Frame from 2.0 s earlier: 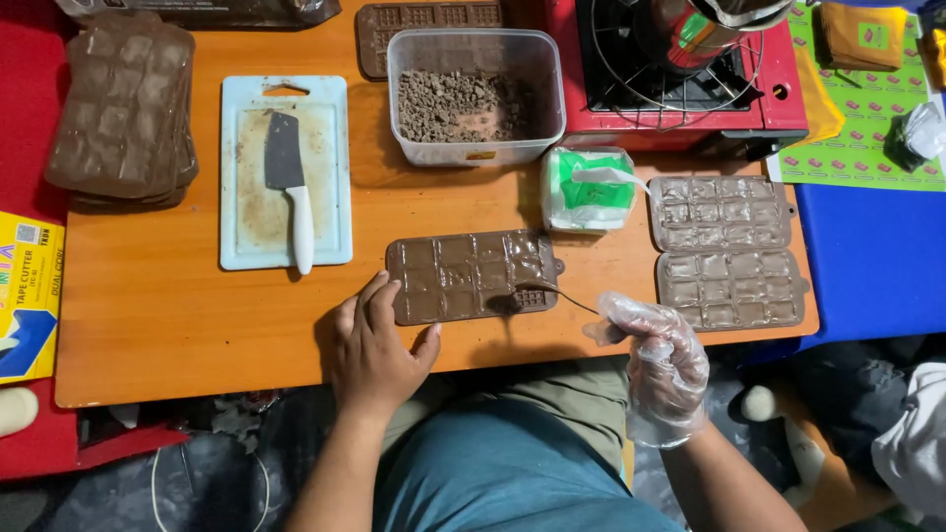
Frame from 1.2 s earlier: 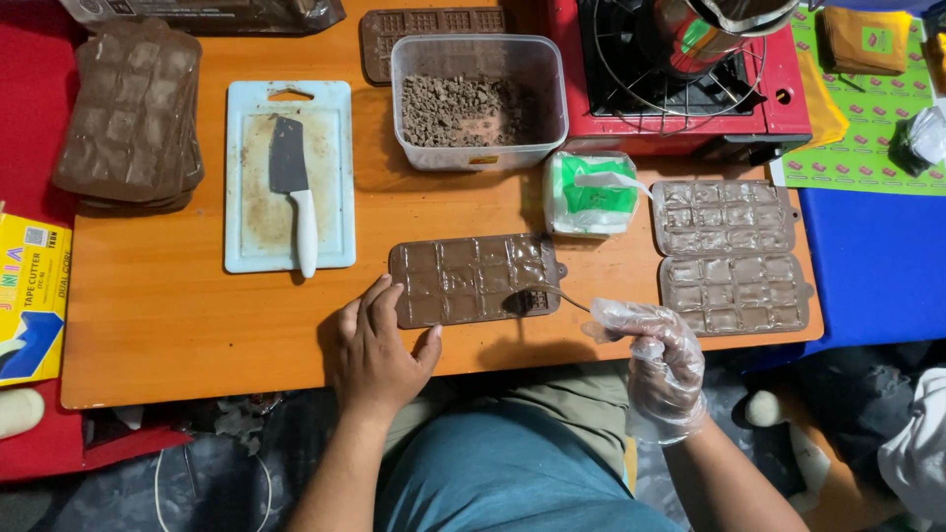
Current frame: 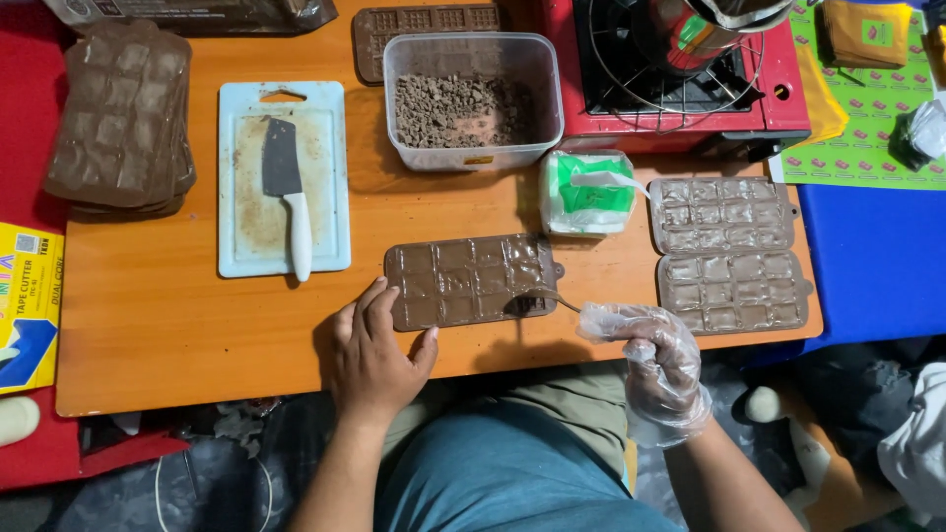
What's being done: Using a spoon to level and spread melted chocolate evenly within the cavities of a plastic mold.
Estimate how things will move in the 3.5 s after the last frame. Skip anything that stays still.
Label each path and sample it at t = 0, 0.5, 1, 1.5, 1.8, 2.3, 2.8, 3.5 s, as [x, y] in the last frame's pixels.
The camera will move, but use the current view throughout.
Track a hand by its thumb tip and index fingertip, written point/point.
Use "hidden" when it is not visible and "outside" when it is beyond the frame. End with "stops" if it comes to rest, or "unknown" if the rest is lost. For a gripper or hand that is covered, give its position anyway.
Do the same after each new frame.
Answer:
right hand: [621, 336]/[605, 339] [634, 343]/[611, 343] [633, 343]/[610, 337] [643, 340]/[622, 342] [640, 347]/[618, 346] [611, 346]/[592, 345] [633, 347]/[612, 343] [627, 344]/[609, 337]

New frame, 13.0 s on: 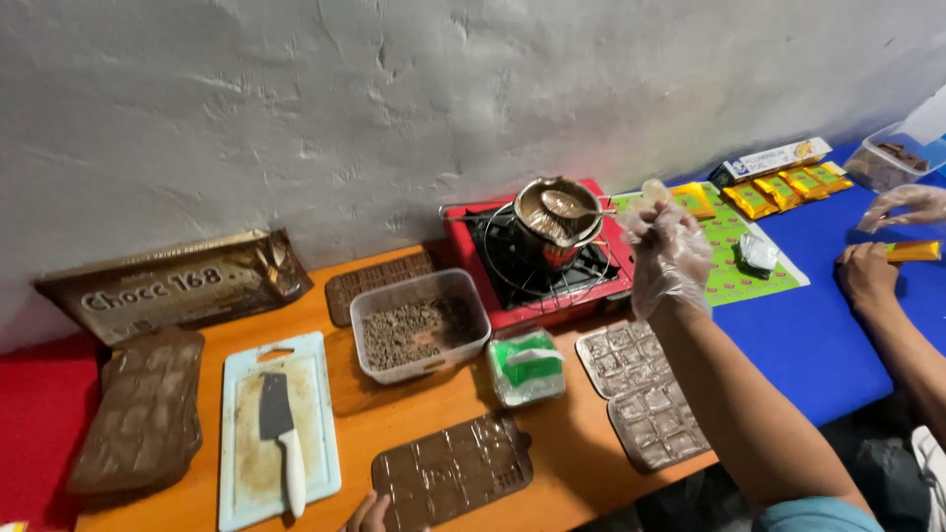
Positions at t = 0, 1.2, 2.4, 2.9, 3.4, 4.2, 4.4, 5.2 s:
metal spoon: [594, 211] [538, 475] stops
left hand: [389, 511]/[385, 499] outside/[390, 502] stops
right hand: [660, 205]/[660, 198] [598, 485]/[588, 477] [595, 477]/[585, 470] [602, 476]/[594, 468] [604, 474]/[593, 467] [595, 480]/[584, 471] [601, 483]/[590, 475] [596, 479]/[583, 472]

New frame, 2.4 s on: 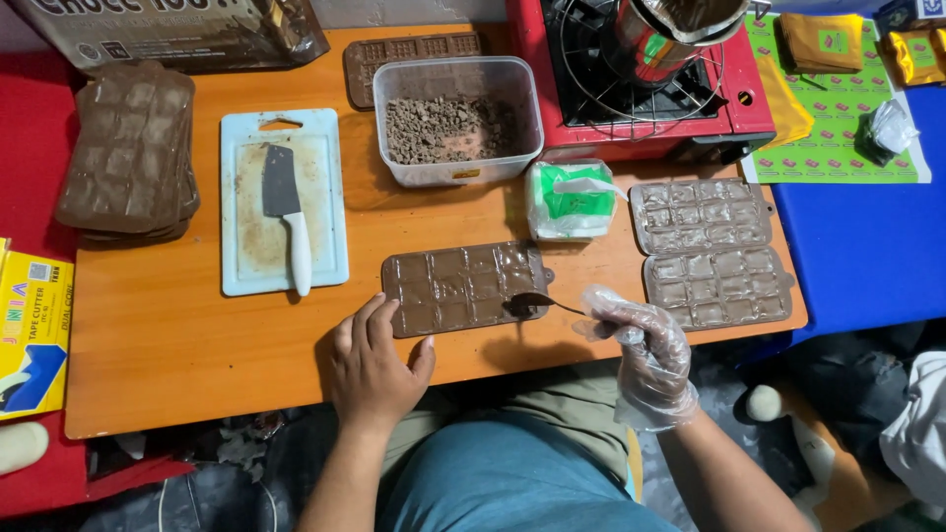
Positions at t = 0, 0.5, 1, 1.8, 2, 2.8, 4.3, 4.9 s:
metal spoon: [560, 304] [565, 306] [567, 308] [559, 308] [560, 309] [567, 304] [554, 301] [554, 332]
right hand: [623, 322]/[612, 314] [631, 323]/[621, 314] [634, 321]/[620, 313] [625, 325]/[611, 315] [630, 329]/[616, 320] [635, 323]/[615, 314] [598, 321]/[581, 314] [590, 360]/[573, 358]

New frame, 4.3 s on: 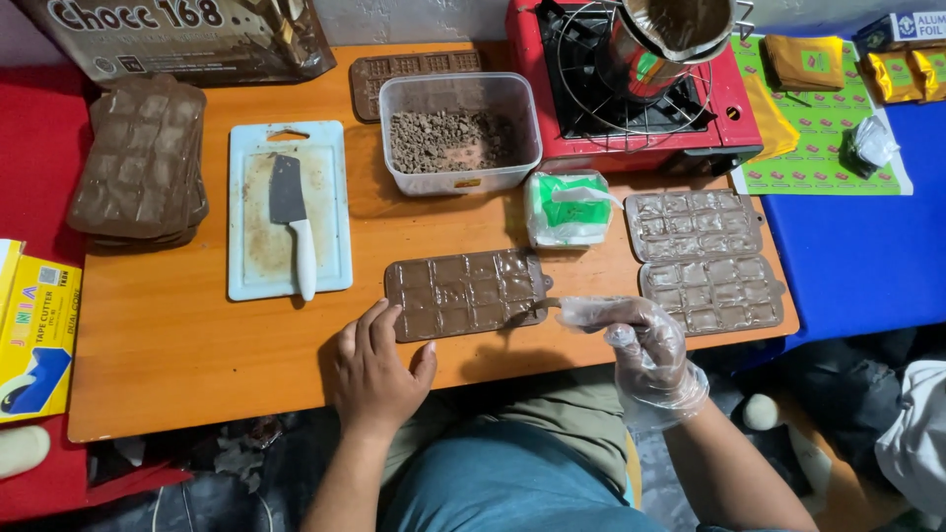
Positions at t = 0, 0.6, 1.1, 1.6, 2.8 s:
metal spoon: [554, 303] [555, 333] [516, 333] [551, 332] [568, 315]
right hand: [597, 321]/[580, 316] [589, 359]/[572, 358] [566, 398]/[530, 383] [600, 398]/[569, 379] [624, 376]/[613, 360]

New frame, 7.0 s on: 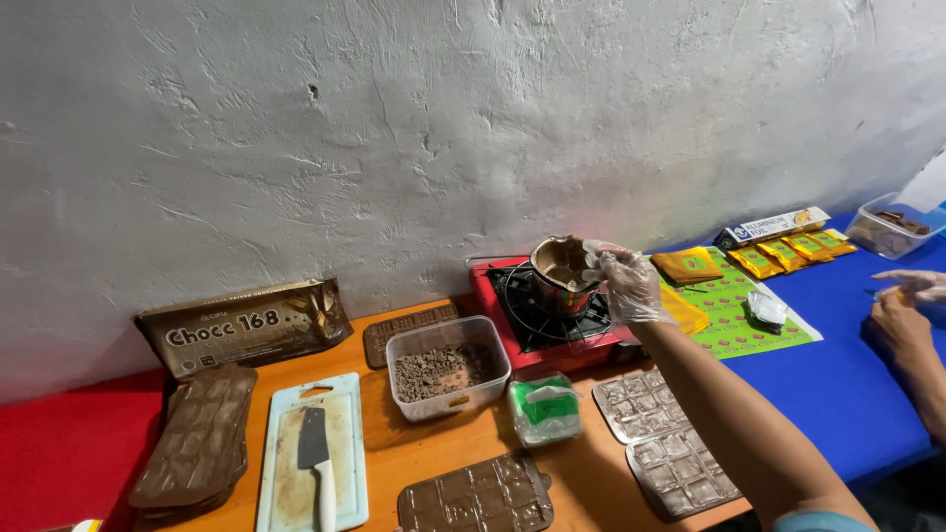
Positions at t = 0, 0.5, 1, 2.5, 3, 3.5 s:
metal spoon: [581, 260] [592, 259] [600, 281] [553, 497] [554, 502] [562, 508]
right hand: [602, 256]/[597, 250] [635, 252]/[634, 245] [659, 275]/[665, 274] [582, 520]/[585, 518] [590, 523]/[589, 520] [591, 523]/[598, 521]

